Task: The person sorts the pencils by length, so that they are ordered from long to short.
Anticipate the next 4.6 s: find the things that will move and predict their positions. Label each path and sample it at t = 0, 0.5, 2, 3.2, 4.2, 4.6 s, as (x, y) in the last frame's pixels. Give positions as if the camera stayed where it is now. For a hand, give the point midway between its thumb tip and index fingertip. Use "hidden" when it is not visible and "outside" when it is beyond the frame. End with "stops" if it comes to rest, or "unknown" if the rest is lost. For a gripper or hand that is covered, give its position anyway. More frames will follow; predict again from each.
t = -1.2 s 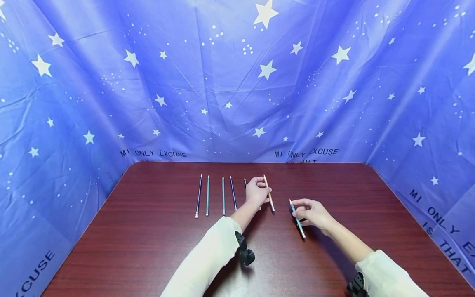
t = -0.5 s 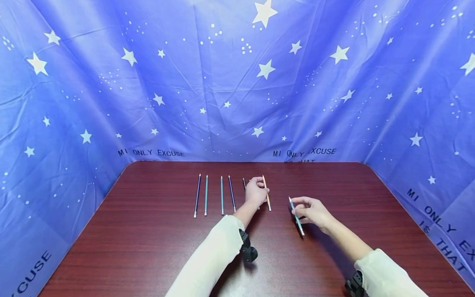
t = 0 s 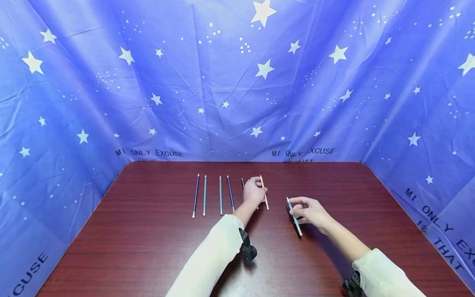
light blue pencil: (295, 217) (295, 217) (291, 201) (286, 195) (282, 192) (278, 193)
left hand: (268, 185) (268, 185) (271, 195) stops
right hand: (294, 208) (295, 208) (292, 194) (287, 187) (283, 185) (279, 186)

